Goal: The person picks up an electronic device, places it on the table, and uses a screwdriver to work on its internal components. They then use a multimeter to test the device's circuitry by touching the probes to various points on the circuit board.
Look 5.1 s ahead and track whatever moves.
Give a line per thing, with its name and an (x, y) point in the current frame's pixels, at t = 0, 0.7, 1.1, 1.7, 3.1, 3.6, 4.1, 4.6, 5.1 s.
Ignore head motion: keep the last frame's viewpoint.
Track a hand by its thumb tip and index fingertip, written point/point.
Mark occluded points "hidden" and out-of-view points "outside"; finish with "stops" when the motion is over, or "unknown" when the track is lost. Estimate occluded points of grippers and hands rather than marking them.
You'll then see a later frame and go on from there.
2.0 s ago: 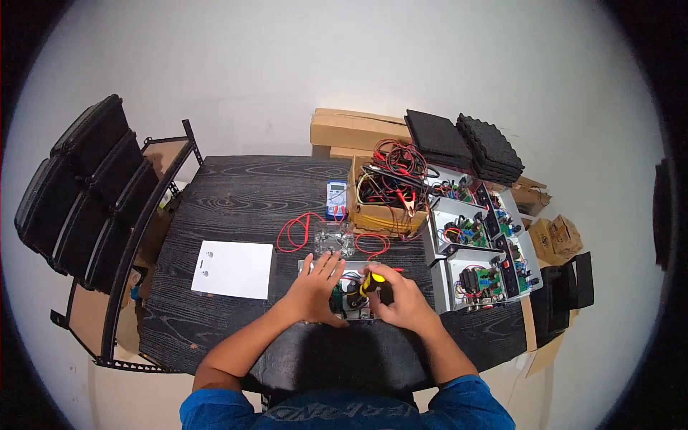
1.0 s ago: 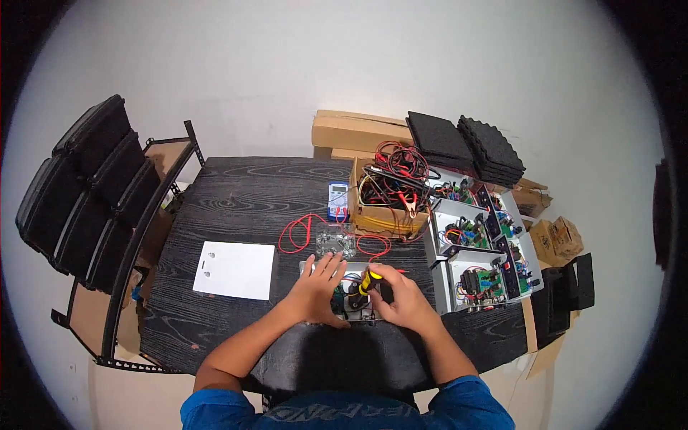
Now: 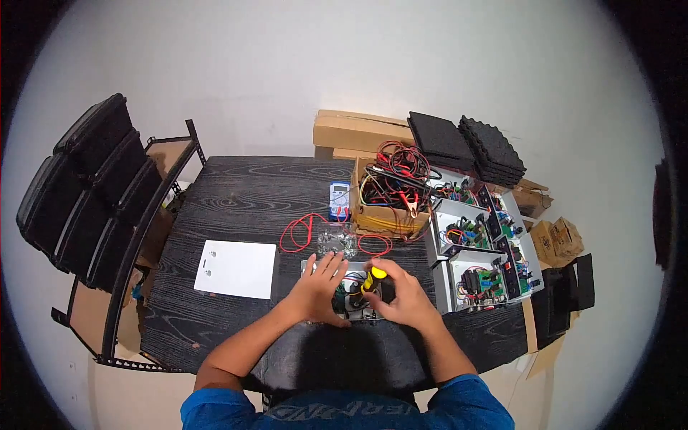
yellow and black screwdriver: (372, 281) (372, 284) (376, 283) (401, 230) (376, 246) (376, 245) (376, 245) (375, 245) (390, 265)
right hand: (364, 297)/(372, 260) (366, 298)/(371, 264) (361, 295)/(376, 261) (396, 242)/(408, 215) (382, 253)/(382, 241) (382, 253)/(382, 242) (383, 254)/(382, 243) (382, 254)/(383, 241) (386, 277)/(398, 239)

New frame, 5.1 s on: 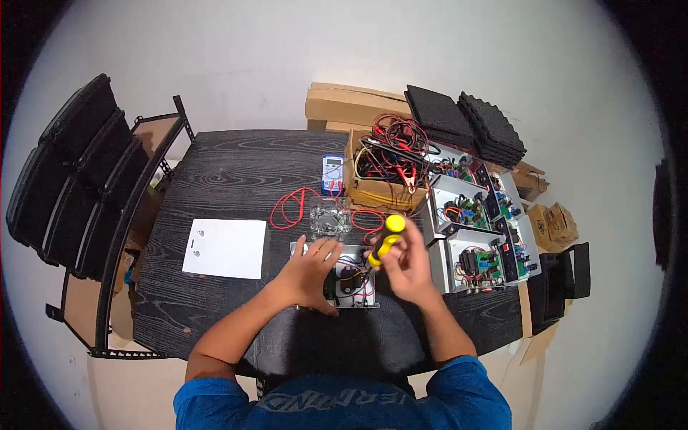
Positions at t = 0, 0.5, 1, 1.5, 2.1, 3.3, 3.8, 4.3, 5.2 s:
yellow and black screwdriver: (387, 243) (374, 262) (364, 273) (357, 279) (359, 273) (372, 222) stops
right hand: (383, 256)/(396, 215) (372, 274)/(384, 240) (358, 284)/(368, 246) (353, 294)/(353, 268) (350, 287)/(353, 265) (377, 231)/(383, 219) (385, 245)/(381, 237) stops

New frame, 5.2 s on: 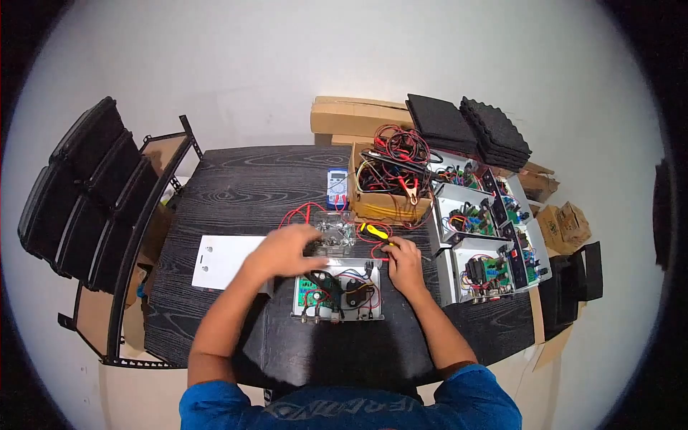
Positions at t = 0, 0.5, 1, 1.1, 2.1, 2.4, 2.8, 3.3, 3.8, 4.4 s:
left hand: (325, 264)/(318, 235) (337, 186)/(329, 184) (336, 191)/(337, 182) (333, 193)/(337, 183) (327, 194)/(348, 180) (332, 196)/(346, 180) (342, 187)/(332, 197) (339, 193)/(330, 194) (346, 190)/(328, 193) (313, 216)/(298, 210)

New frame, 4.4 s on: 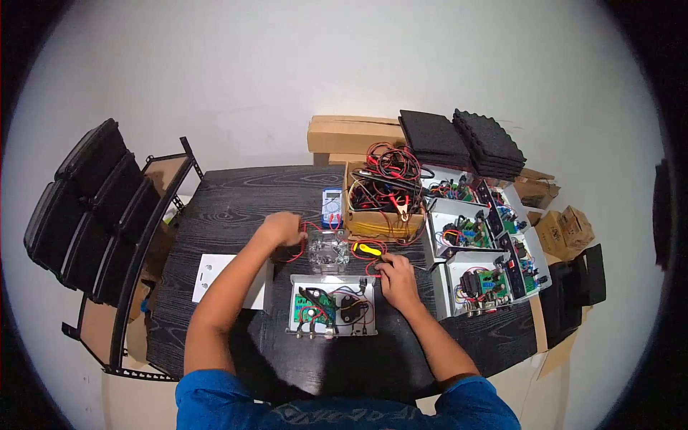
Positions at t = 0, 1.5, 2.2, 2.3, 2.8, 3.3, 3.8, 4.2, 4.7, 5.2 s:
red multimeter probe with lead: (302, 229) (302, 230) (294, 221) (294, 218) (292, 210) (282, 202) (264, 234) (305, 241) (311, 273) (300, 273)
red multimeter probe with lead: (378, 276) (398, 257) (402, 258) (402, 257) (399, 258) (399, 258) (403, 257) (394, 272) (397, 270) (388, 278)
left hand: (308, 235)/(294, 229) (305, 236)/(293, 229) (293, 218)/(292, 211) (292, 215)/(294, 210) (290, 201)/(294, 201) (278, 200)/(283, 196) (267, 195)/(267, 214) (288, 236)/(292, 233) (305, 270)/(310, 267) (288, 268)/(298, 269)
right hand: (384, 274)/(380, 268) (396, 261)/(394, 256) (403, 257)/(398, 261) (402, 257)/(397, 262) (394, 259)/(392, 259) (394, 259)/(392, 260) (396, 259)/(397, 260) (400, 259)/(397, 263) (411, 257)/(401, 264) (392, 274)/(390, 271)

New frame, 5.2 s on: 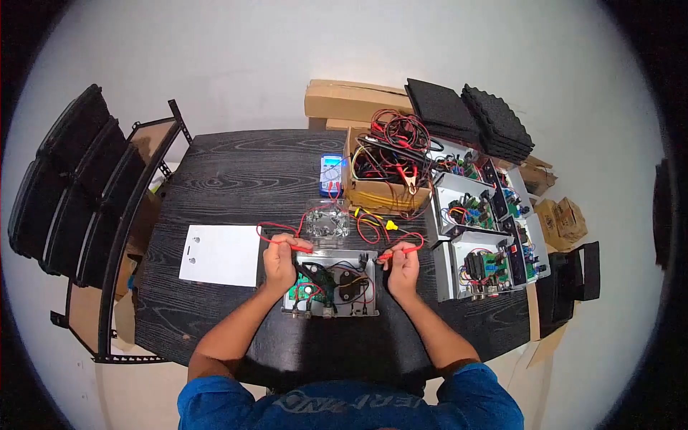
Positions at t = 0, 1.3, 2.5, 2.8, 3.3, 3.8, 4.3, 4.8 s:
red multimeter probe with lead: (297, 247) (291, 247) (287, 254) (294, 258) (292, 266) (291, 261) (295, 265) (295, 265)
left hand: (284, 242)/(294, 243) (276, 247)/(289, 231) (300, 256)/(292, 253) (300, 259)/(294, 251) (304, 267)/(298, 258) (302, 264)/(293, 257) (310, 269)/(309, 267) (311, 270)/(309, 267)

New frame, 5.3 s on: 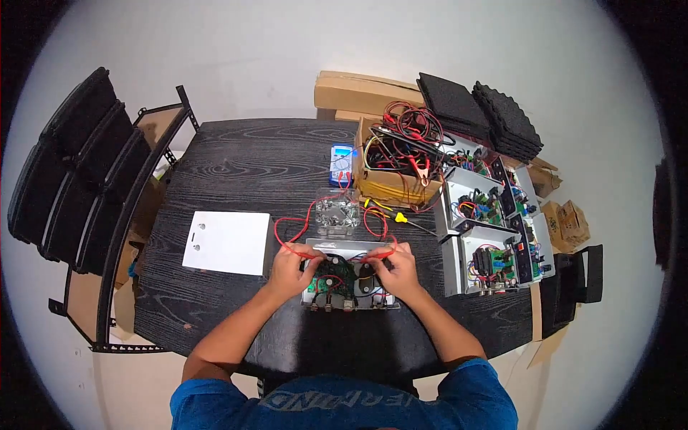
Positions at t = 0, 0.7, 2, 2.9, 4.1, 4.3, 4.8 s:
red multimeter probe with lead: (380, 255) (371, 258) (364, 255) (365, 257) (365, 256) stops
right hand: (370, 260)/(370, 257) (361, 263)/(359, 259) stops

